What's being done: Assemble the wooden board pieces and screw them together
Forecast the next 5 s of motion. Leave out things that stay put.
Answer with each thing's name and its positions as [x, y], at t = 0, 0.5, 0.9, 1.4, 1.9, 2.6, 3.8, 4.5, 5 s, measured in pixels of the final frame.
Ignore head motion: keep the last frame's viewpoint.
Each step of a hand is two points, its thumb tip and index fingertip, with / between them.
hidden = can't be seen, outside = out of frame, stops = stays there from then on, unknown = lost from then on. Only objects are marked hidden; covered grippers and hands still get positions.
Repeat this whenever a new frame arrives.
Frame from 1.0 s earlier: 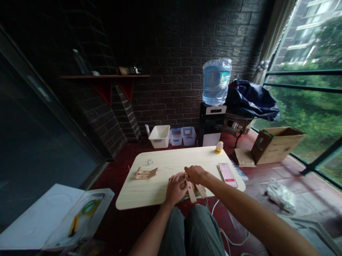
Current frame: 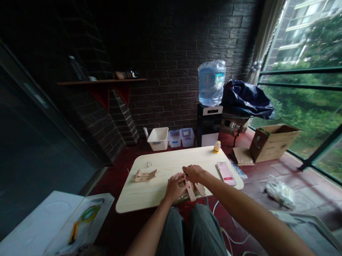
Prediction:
yellow and black screwdriver: hidden hidden hidden hidden hidden hidden [186, 168] [211, 180] [211, 180]
left hand: [188, 184]/[188, 179] [188, 184]/[188, 179] [184, 184]/[185, 180] [185, 187]/[187, 177] [185, 188]/[187, 177] [185, 188]/[187, 178] [183, 190]/[185, 179] [184, 180]/[185, 172] [175, 152]/[175, 151]

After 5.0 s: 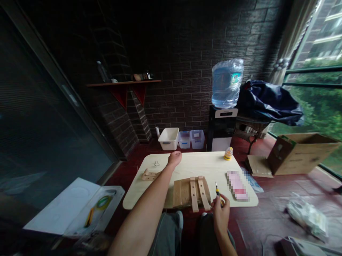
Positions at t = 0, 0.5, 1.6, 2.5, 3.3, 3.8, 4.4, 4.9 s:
yellow and black screwdriver: [218, 193] [218, 190] [216, 182] [215, 181] [213, 187] [214, 191] stops
left hand: [181, 156]/[181, 154] [157, 165]/[157, 163] [157, 162]/[157, 162] [158, 159]/[158, 159] [165, 155]/[168, 159] [187, 189]/[190, 193] [189, 191]/[192, 192] [189, 185]/[192, 186]
right hand: [218, 197]/[219, 195] [218, 194]/[220, 193] [215, 185]/[218, 186] [215, 183]/[217, 184] [211, 192]/[212, 190] [211, 197]/[212, 194] stops

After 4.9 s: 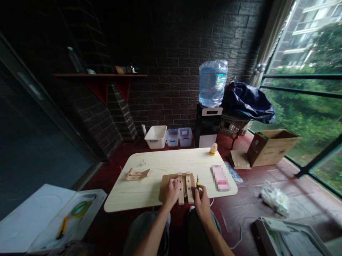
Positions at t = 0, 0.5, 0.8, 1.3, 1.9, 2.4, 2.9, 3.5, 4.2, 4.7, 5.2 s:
yellow and black screwdriver: [198, 184] [196, 184] [196, 183] [201, 184] [201, 184] [202, 183] [202, 183] [202, 183] [201, 182] [191, 181] [193, 180]
small metal screw: hidden hidden hidden [176, 175] [178, 182] [179, 185] [181, 185] [181, 187] [178, 180] [183, 177] [182, 180]
left hand: [175, 180]/[178, 181] [176, 181]/[178, 182] [174, 180]/[177, 182] [176, 174]/[176, 176] [180, 180]/[178, 181] [180, 187]/[180, 187] [180, 188]/[183, 187] [181, 188]/[184, 186] [179, 181]/[180, 180] [182, 179]/[183, 178] [182, 181]/[183, 180]
right hand: [196, 190]/[196, 187] [195, 189]/[195, 186] [195, 190]/[195, 186] [199, 190]/[199, 186] [200, 189]/[199, 186] [200, 189]/[200, 186] [201, 189]/[201, 186] [200, 188]/[201, 186] [200, 188]/[200, 185] [185, 181]/[185, 182] [187, 180]/[187, 184]

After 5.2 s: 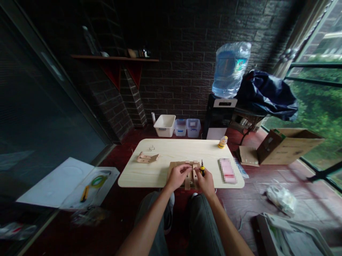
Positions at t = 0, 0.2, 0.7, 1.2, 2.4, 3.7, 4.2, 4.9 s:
yellow and black screwdriver: [203, 169] [205, 168] [211, 171] [207, 172] [209, 168] stops
left hand: [191, 168]/[192, 167] [190, 168]/[191, 167] [184, 167]/[185, 166] [185, 170]/[186, 168] [188, 169]/[190, 170] [189, 171]/[191, 171] [188, 170]/[191, 170] [186, 176]/[191, 167]
right hand: [197, 168]/[195, 172] [200, 167]/[198, 173] [206, 171]/[205, 171] [203, 170]/[201, 173] [204, 167]/[202, 170] [204, 167]/[202, 171] stops

